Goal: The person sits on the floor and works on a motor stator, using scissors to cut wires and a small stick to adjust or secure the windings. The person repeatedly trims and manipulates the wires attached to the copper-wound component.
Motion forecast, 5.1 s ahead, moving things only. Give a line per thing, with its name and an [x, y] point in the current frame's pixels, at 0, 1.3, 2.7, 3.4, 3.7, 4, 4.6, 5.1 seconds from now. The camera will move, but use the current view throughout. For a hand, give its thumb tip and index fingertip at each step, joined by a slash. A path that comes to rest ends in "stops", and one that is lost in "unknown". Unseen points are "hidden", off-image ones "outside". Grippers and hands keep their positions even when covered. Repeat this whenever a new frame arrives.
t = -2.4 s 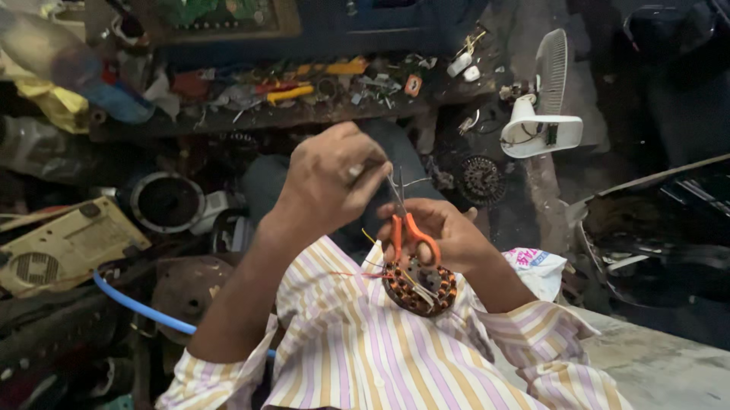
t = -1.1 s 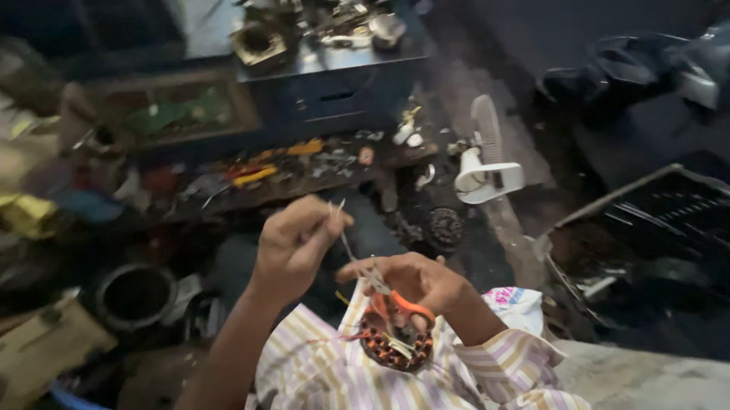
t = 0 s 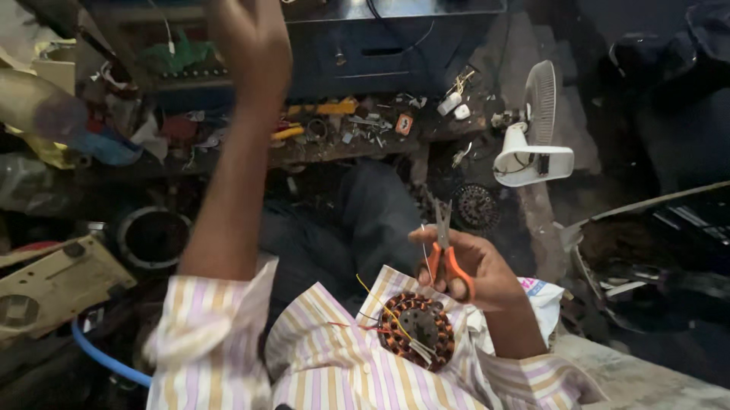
orange-handled scissors: [445, 251] [437, 215] [440, 215] [461, 171] [410, 155] [402, 148] [386, 133] [386, 133]
length of white string: [425, 251] [395, 244] [393, 226] [352, 221] [307, 242] [325, 235] [355, 229] [392, 249]
left hand: outside [361, 237]/[366, 229] [387, 237]/[389, 236] [326, 239]/[320, 230] [302, 235]/[296, 228] [316, 225]/[311, 219] [352, 216]/[348, 204] [384, 255]/[378, 245]
right hand: [455, 292]/[418, 233] [443, 218]/[409, 203] [454, 219]/[423, 210] [482, 167]/[467, 157] [404, 162]/[425, 138] [400, 133]/[404, 133] [370, 203]/[337, 163] [405, 251]/[402, 250]

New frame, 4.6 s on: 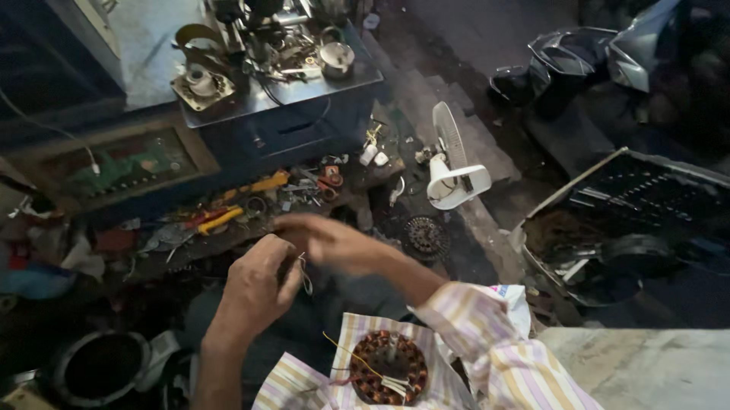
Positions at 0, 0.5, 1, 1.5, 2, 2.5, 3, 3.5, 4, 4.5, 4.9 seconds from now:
length of white string: [306, 276] [347, 285] [353, 277] [351, 277] [344, 281] [326, 283] [327, 275] [322, 280] [343, 285] [343, 290] [292, 289]
left hand: [301, 265]/[294, 255] [338, 291]/[330, 283] [323, 287]/[321, 271] [324, 293]/[315, 288] [337, 288]/[327, 283] [283, 288]/[278, 286] [274, 280]/[271, 284] [264, 285]/[264, 301] [345, 291]/[342, 273] [332, 292]/[325, 292] [280, 292]/[284, 291]
right hand: [313, 248]/[279, 224] [362, 284]/[360, 285] [365, 270]/[362, 275] [362, 270]/[360, 275] [353, 271]/[351, 276] [366, 277]/[366, 276] [377, 271]/[381, 268] [372, 262]/[376, 265] [346, 281]/[351, 278] [351, 282]/[359, 282] [385, 312]/[375, 297]

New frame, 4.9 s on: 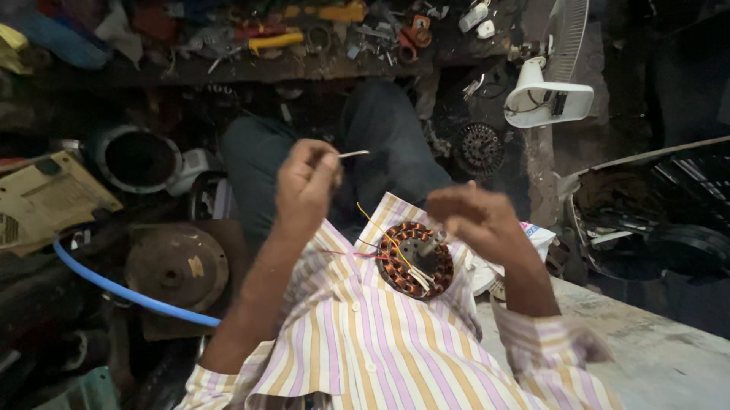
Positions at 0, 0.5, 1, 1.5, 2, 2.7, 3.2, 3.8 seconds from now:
copper-wound motor stator: [414, 261] [416, 227] [407, 115] [415, 116] [418, 116] [416, 125] [407, 109] [407, 109]
small roll of tan tape: hidden hidden hidden hidden hidden [291, 38] [295, 85] [342, 118]
left hand: [334, 153]/[338, 153] [314, 172]/[328, 165] [299, 73]/[300, 63] [299, 49]/[298, 49] [297, 36]/[297, 33] [293, 37]/[289, 26] [296, 86]/[300, 80] [344, 117]/[344, 100]
right hand: [442, 218]/[434, 197] [436, 220]/[432, 213] [425, 102]/[426, 96] [444, 106]/[443, 103] [450, 101]/[444, 100] [443, 108]/[443, 106] [462, 105]/[479, 91] [439, 107]/[438, 90]

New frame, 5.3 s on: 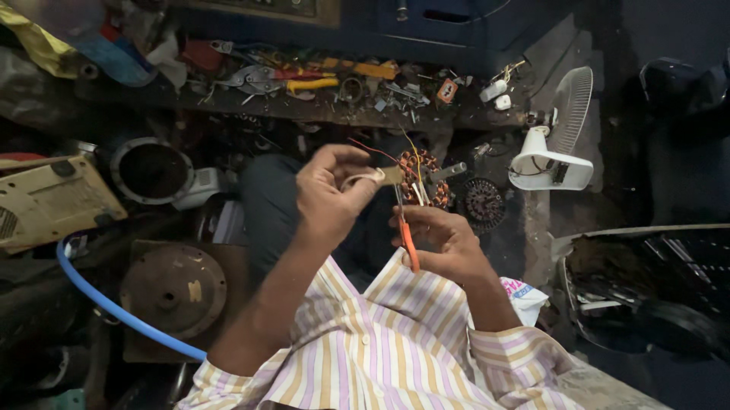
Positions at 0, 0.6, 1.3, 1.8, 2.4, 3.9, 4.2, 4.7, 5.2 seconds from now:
orange-handled scissors: [406, 231] [401, 230] [399, 234] [391, 244] [434, 315] [433, 308] stops
length of white string: [358, 178] [368, 184] [385, 187] [370, 210] hidden [413, 257] [415, 254] [382, 217] [391, 224]
small roll of tan tape: [367, 178] [378, 182] [387, 191] [375, 182] hidden hidden hidden hidden hidden
left hand: [377, 174]/[365, 157] [382, 181]/[373, 165] [397, 195]/[405, 188] [376, 176]/[385, 183] [359, 50]/[355, 67] [408, 258]/[415, 258] [408, 257]/[414, 257] [405, 238]/[406, 229] [409, 249]/[409, 243]
right hand: [399, 256]/[395, 206] [399, 252]/[394, 211] [394, 253]/[389, 213] [393, 271]/[387, 232] [444, 337]/[442, 328] [421, 269]/[426, 253] [422, 270]/[434, 256] [427, 245]/[427, 231] [419, 260]/[415, 250]

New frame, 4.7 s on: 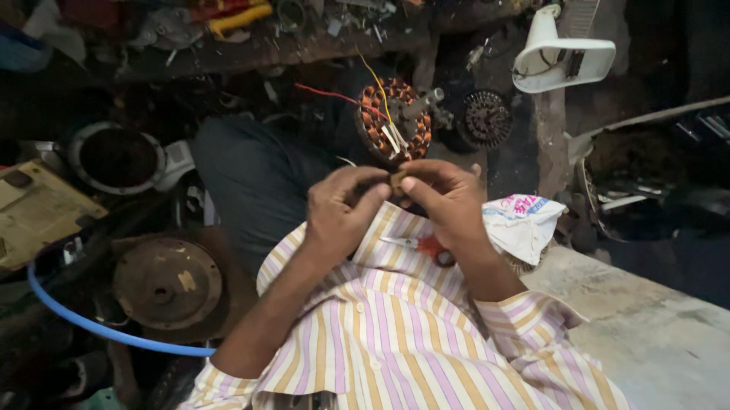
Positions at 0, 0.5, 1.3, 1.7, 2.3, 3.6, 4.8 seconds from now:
copper-wound motor stator: [395, 123] [395, 123] [395, 123] [395, 123] [408, 129] stops
length of white string: [348, 163] [361, 168] [380, 176] [381, 179] [376, 123] [383, 120] [388, 124]
left hand: [377, 182]/[378, 171] [387, 192]/[386, 185] [391, 200]/[390, 191] [389, 199]/[387, 192] [373, 150]/[387, 139] [377, 145]/[386, 134] [378, 143]/[388, 136]
right hand: [409, 183]/[407, 168] [402, 201]/[397, 191] [401, 195]/[400, 185] [403, 194]/[397, 188] [425, 145]/[430, 127] [402, 150]/[404, 134] [401, 154]/[402, 138]

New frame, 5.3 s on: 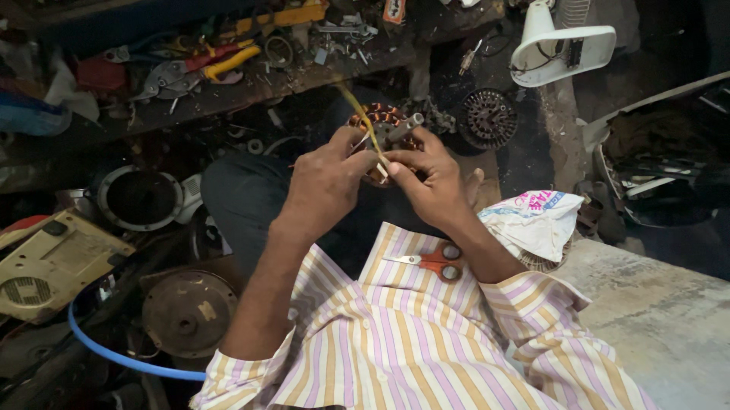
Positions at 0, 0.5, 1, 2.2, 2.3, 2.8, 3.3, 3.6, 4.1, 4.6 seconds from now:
length of white string: [362, 140] hidden hidden [365, 196] [360, 201] [350, 202] [374, 222] [369, 215] [341, 187] [346, 173]
left hand: [366, 166]/[373, 158] [360, 161]/[361, 146] [360, 155]/[360, 146] [343, 199]/[344, 165] [347, 201]/[348, 168] [329, 223]/[322, 199] [368, 225]/[365, 217] [361, 216]/[362, 209] [332, 196]/[329, 193] [340, 183]/[335, 177]
right hand: [385, 163]/[378, 146] [378, 162]/[375, 147] [373, 164]/[375, 148] [386, 206]/[386, 174] [375, 212]/[373, 201] [389, 207]/[391, 199] [381, 215]/[384, 217] [376, 217]/[380, 211] [384, 163]/[388, 155] [369, 165]/[373, 152]

